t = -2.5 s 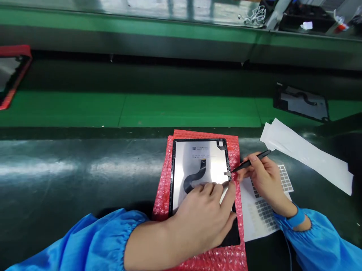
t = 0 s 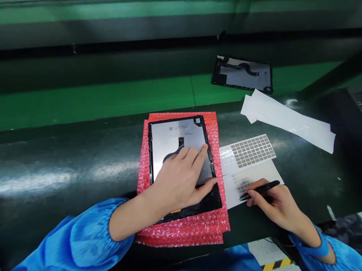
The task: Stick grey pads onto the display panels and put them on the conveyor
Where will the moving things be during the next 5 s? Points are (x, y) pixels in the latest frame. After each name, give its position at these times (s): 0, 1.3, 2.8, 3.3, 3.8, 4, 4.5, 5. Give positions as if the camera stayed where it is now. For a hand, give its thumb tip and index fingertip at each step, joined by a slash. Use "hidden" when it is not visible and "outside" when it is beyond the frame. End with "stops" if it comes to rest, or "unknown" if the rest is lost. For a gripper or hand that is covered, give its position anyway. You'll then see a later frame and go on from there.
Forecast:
black tweezers: (260, 190) (254, 185) (165, 134) (167, 135) (166, 133) (163, 134) (166, 134) (167, 136)
small grey adhesive pad: hidden hidden (138, 154) (153, 156) (148, 156) (146, 156) (139, 156) (140, 155)
left hand: (213, 177)/(205, 148) (201, 206)/(198, 175) (189, 196)/(196, 169) (193, 220)/(185, 164) (188, 214)/(184, 161) (187, 212)/(185, 159) (188, 209)/(184, 163) (195, 215)/(185, 163)
right hand: (248, 194)/(248, 202) (244, 186)/(249, 197) (145, 135)/(162, 145) (148, 136)/(163, 147) (145, 133)/(162, 142) (140, 134)/(161, 141) (145, 136)/(162, 145) (146, 136)/(163, 144)

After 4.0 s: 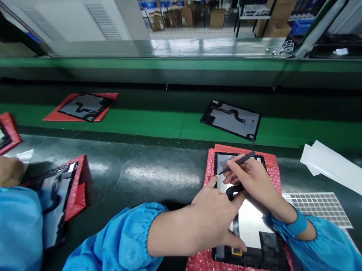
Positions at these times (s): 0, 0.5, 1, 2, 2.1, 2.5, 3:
black tweezers: (238, 163) (239, 163) (238, 164) (237, 164) (239, 162) (250, 161) (316, 193)
left hand: (247, 251)/(243, 189) (242, 248)/(240, 193) (253, 260)/(241, 193) (254, 267)/(239, 194) (256, 265)/(241, 193) (261, 263)/(244, 211) (213, 198)/(202, 208)
right hand: (224, 159)/(227, 167) (226, 161)/(227, 170) (224, 161)/(228, 170) (224, 159)/(226, 169) (226, 158)/(228, 170) (240, 155)/(240, 166) (309, 183)/(300, 191)

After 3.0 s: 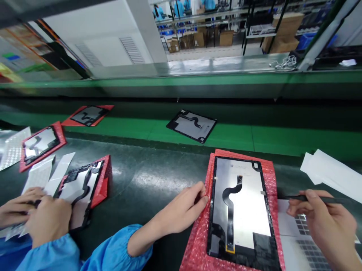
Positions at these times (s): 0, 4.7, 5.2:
right hand: (304, 188)/(299, 198) outside unknown

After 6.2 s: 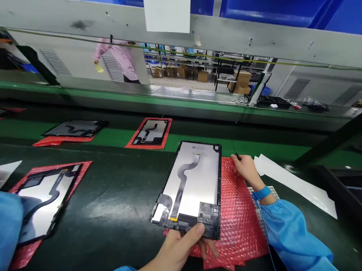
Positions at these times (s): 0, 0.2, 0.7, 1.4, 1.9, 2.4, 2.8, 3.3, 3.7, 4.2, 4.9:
black tweezers: (238, 155) (256, 172) (252, 190) (271, 185) (264, 178) (264, 178) (265, 180) (263, 179) stops
display panel with curved ribbon cable: (192, 187) (194, 188) (202, 191) (214, 195) stops
red bubble wrap bag: (235, 209) (231, 211) (211, 206) (214, 205) stops
right hand: (230, 154)/(231, 164) (242, 170)/(249, 177) (241, 184)/(246, 196) (268, 170)/(262, 183) (263, 171)/(259, 180) (258, 175)/(258, 183) (257, 176)/(257, 182) (258, 176)/(258, 183) (257, 175)/(258, 182) (259, 171)/(259, 180) (256, 173)/(257, 181)

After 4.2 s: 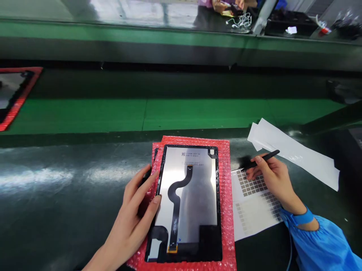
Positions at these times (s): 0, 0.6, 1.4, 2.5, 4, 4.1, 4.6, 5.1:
black tweezers: (260, 160) (257, 160) (240, 171) (239, 171) (243, 173) (242, 173) (273, 180) (264, 199)
small grey adhesive pad: hidden (238, 172) (216, 182) (214, 182) (215, 182) (215, 181) hidden hidden
left hand: (154, 196)/(157, 173) (218, 215)/(220, 195) (219, 220)/(220, 193) (218, 219)/(217, 187) (217, 216)/(217, 187) (217, 216)/(217, 186) (217, 213)/(217, 183) (217, 212)/(216, 182)
right hand: (255, 157)/(252, 162) (250, 158)/(249, 162) (234, 165)/(233, 173) (232, 166)/(231, 173) (238, 170)/(233, 174) (237, 171)/(232, 174) (265, 182)/(259, 180) (253, 199)/(250, 201)

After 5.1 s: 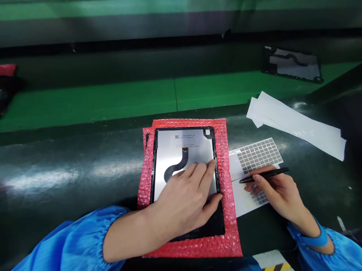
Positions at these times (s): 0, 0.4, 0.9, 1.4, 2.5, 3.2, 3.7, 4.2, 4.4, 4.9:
black tweezers: (264, 175) (265, 174) (264, 173) (264, 173) (192, 155) (172, 155) (178, 154) (241, 157) (245, 157) (242, 160)
small grey adhesive pad: hidden hidden hidden hidden (134, 172) (127, 167) (151, 167) (145, 170) stops
left hand: (217, 192)/(214, 163) (219, 192)/(213, 163) (218, 198)/(213, 169) (221, 197)/(215, 167) (201, 220)/(199, 185) (193, 219)/(195, 201) (196, 215)/(196, 191) (151, 184)/(145, 195) (145, 188)/(143, 200) (145, 192)/(144, 190)
right hand: (253, 177)/(250, 179) (253, 175)/(251, 180) (254, 175)/(253, 178) (255, 173)/(254, 176) (175, 154)/(187, 163) (154, 155)/(166, 162) (161, 156)/(169, 161) (229, 153)/(232, 156) (235, 153)/(237, 156) (229, 160)/(230, 159)

